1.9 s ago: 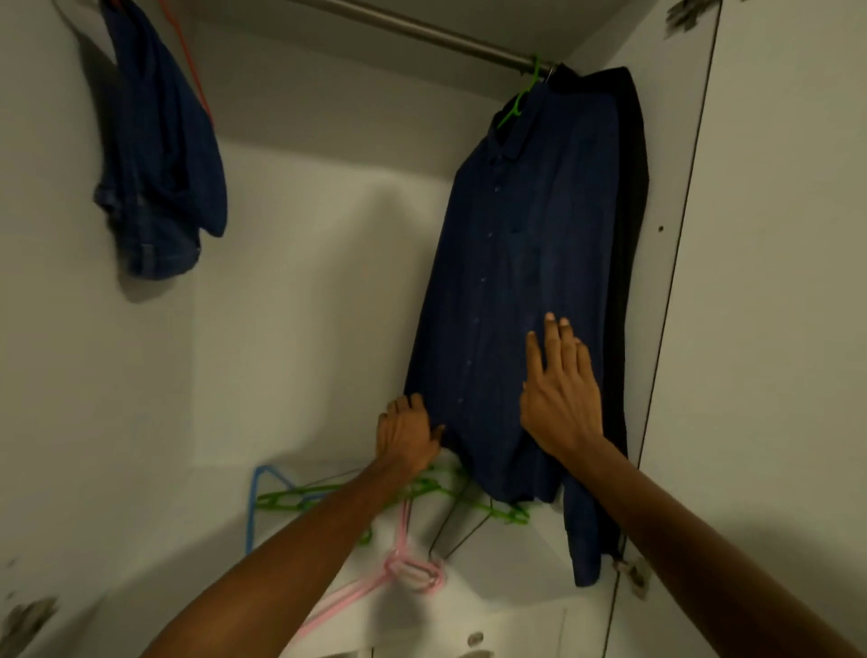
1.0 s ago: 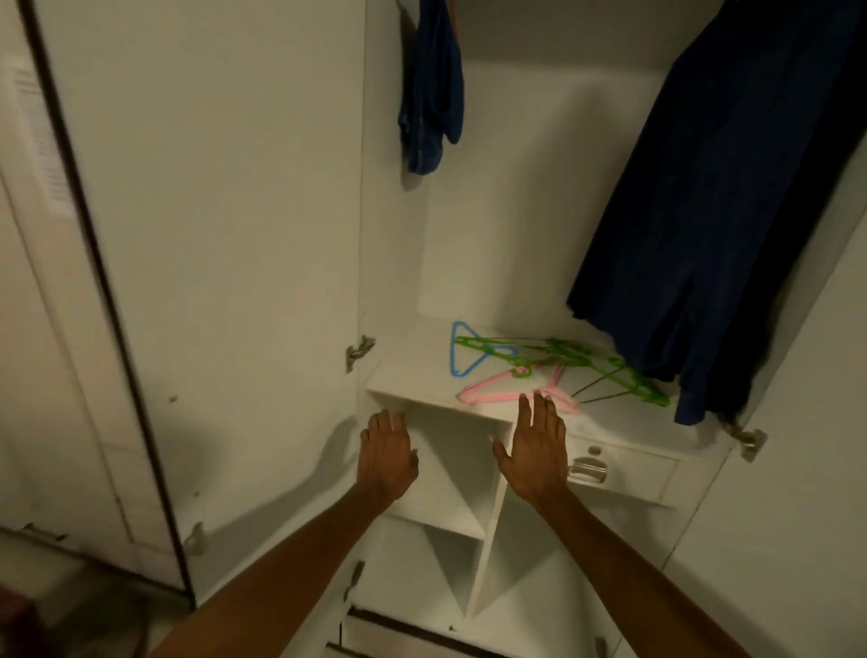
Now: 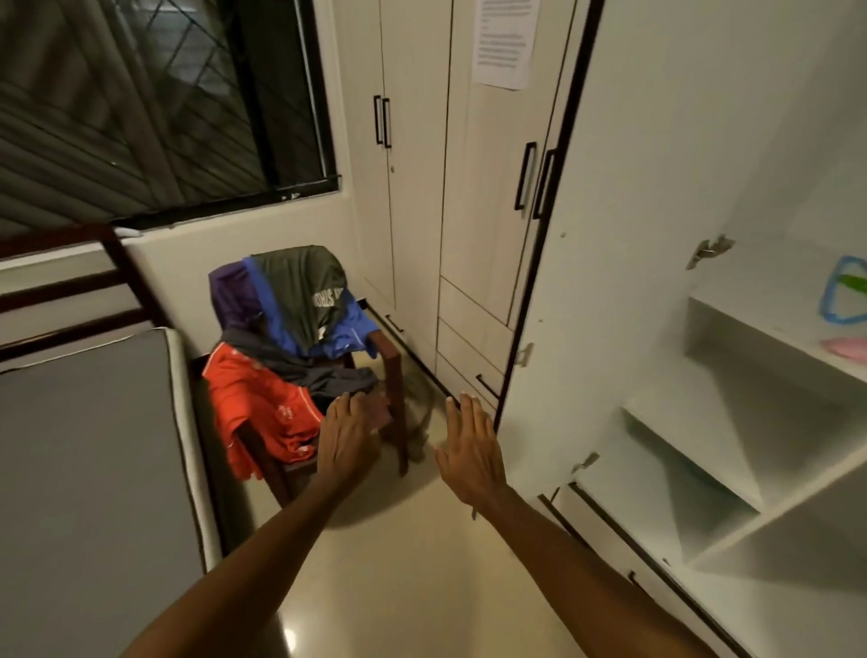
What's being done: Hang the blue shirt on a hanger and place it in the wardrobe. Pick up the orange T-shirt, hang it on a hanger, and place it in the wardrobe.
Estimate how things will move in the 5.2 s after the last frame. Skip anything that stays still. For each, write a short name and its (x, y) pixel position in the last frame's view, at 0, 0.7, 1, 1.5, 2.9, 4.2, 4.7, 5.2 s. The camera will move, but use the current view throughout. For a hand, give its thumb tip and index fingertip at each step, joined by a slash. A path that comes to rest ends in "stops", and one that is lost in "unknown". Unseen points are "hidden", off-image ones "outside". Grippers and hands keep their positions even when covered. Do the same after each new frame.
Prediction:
orange polo T-shirt: (260, 407) (260, 407) (260, 407) (260, 407) (271, 325) (379, 295) (528, 414) (735, 414)
left hand: (371, 438)/(361, 407) (242, 438)/(230, 422) (238, 432)/(227, 409) (253, 407)/(250, 389) (285, 288)/(283, 305) (431, 213)/(441, 226) (573, 344)/(613, 351) (819, 349)/(833, 368)
right hand: (435, 447)/(455, 404) (298, 417)/(317, 382) (282, 411)/(300, 382) (278, 413)/(302, 388) (315, 299)/(315, 292) (430, 260)/(475, 249) (638, 358)/(630, 356) outside

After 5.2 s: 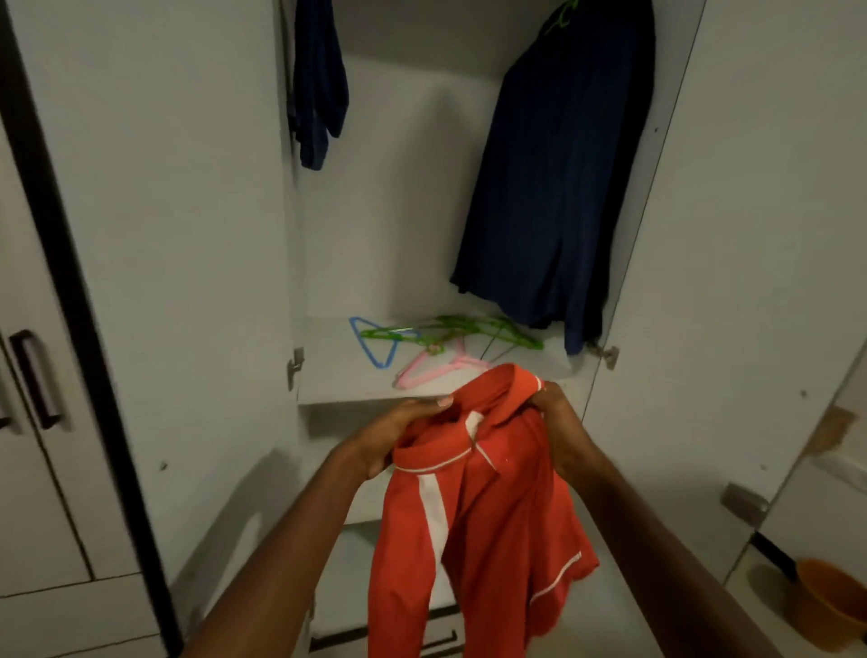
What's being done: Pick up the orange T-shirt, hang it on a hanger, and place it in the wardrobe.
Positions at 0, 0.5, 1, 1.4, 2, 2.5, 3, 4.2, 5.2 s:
orange polo T-shirt: (474, 509) (496, 393) (494, 372) (452, 348) (419, 367) (429, 368) (424, 367) (426, 376) (427, 359)
silver wire hanger: hidden (416, 321) (416, 321) (416, 321) (416, 321) (416, 321) (416, 321) (414, 324) (387, 289)
left hand: (455, 415)/(464, 419) (446, 338)/(444, 330) (443, 298)/(438, 310) (395, 292)/(396, 297) (378, 332)/(369, 333) (394, 334)/(384, 344) (388, 335)/(377, 350) (377, 341)/(371, 341) (375, 320)/(372, 322)
right hand: (516, 402)/(497, 397) (532, 335)/(521, 330) (517, 329)/(506, 319) (465, 302)/(467, 312) (438, 339)/(441, 342) (445, 337)/(445, 332) (438, 333)/(434, 326) (441, 329)/(433, 325) (401, 286)/(396, 288)

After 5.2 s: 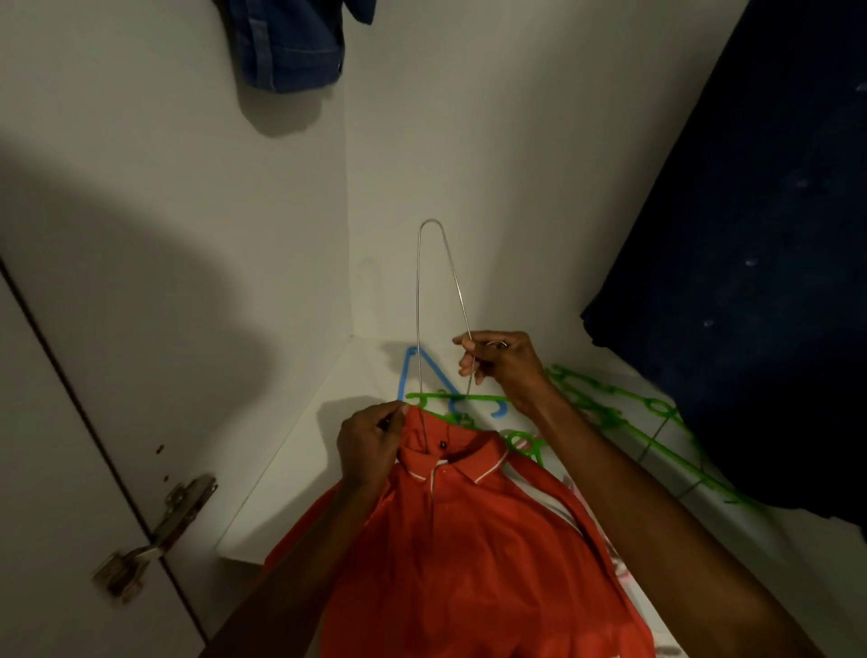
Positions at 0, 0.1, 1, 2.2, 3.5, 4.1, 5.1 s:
orange polo T-shirt: (467, 556) (466, 553) (461, 523) (484, 549) (460, 571) (461, 556) outside
silver wire hanger: (444, 339) (449, 352) (473, 388) (475, 425) (465, 441) (478, 409) (656, 387)
left hand: (403, 404)/(403, 400) (399, 383)/(402, 380) (396, 347)/(398, 314) (446, 398)/(458, 387) (434, 440)/(434, 436) (448, 411)/(440, 411) (511, 448)/(501, 430)
right hand: (466, 345)/(458, 344) (468, 348)/(460, 347) (505, 401)/(489, 383) (478, 429)/(465, 425) (522, 469)/(534, 472) (549, 437)/(566, 436) outside/(859, 455)

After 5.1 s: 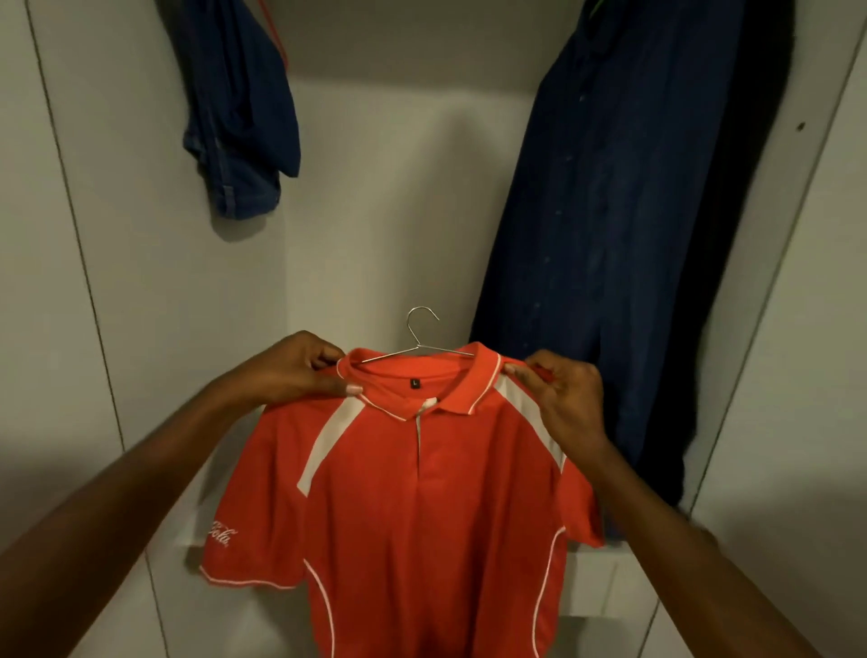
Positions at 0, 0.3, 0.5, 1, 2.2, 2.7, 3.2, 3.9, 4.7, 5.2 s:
orange polo T-shirt: (423, 516) (446, 519) (438, 432) (439, 279) (570, 122) (599, 109) (613, 139) (592, 157) (569, 193) (555, 193)
silver wire hanger: (419, 347) (440, 306) (445, 249) (470, 93) outside outside outside outside stops
left hand: (359, 386)/(358, 383) (348, 334)/(316, 359) (342, 282)/(309, 307) (367, 151)/(340, 177) (490, 65)/(481, 77) (525, 58)/(528, 48) (542, 68)/(545, 47) (554, 80)/(546, 54) (572, 272)/(532, 251) (520, 373)/(489, 321)
right hand: (515, 357)/(526, 378) (547, 325)/(556, 347) (559, 262)/(567, 286) (574, 75)/(638, 124) outside outside outside outside (639, 274)/(639, 263) (614, 358)/(600, 342)

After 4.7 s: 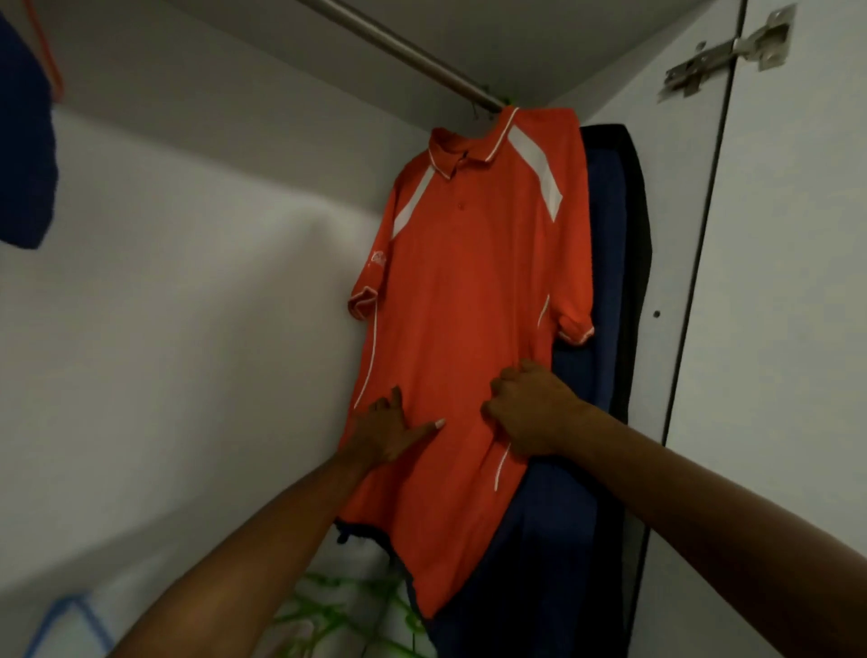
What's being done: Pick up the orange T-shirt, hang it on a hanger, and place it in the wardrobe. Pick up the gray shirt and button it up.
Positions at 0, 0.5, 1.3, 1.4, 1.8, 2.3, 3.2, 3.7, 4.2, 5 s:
orange polo T-shirt: (461, 346) (481, 370) (526, 439) stops
left hand: (444, 421)/(392, 386) (384, 572)/(341, 487) unknown
right hand: (521, 436)/(518, 422) (512, 556)/(494, 532) outside outside unknown

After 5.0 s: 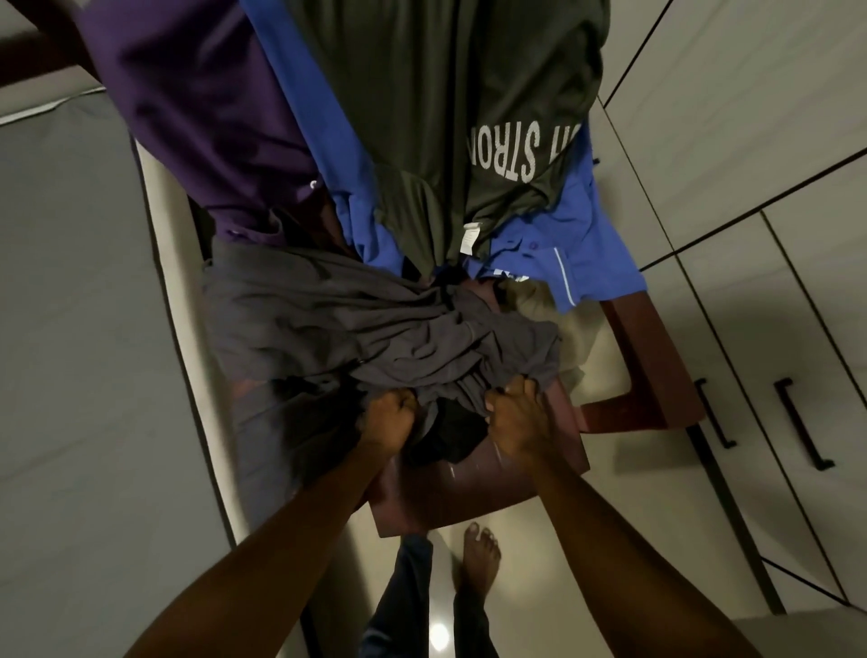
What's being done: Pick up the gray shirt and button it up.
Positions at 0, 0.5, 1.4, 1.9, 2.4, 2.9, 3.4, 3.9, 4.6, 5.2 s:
gray hooded button-up shirt: (373, 355) (383, 382) (608, 572) hidden hidden hidden hidden hidden hidden hidden
left hand: (411, 404)/(412, 415) (473, 418)/(468, 418) unknown
right hand: (493, 418)/(492, 406) (548, 431)/(563, 445) unknown

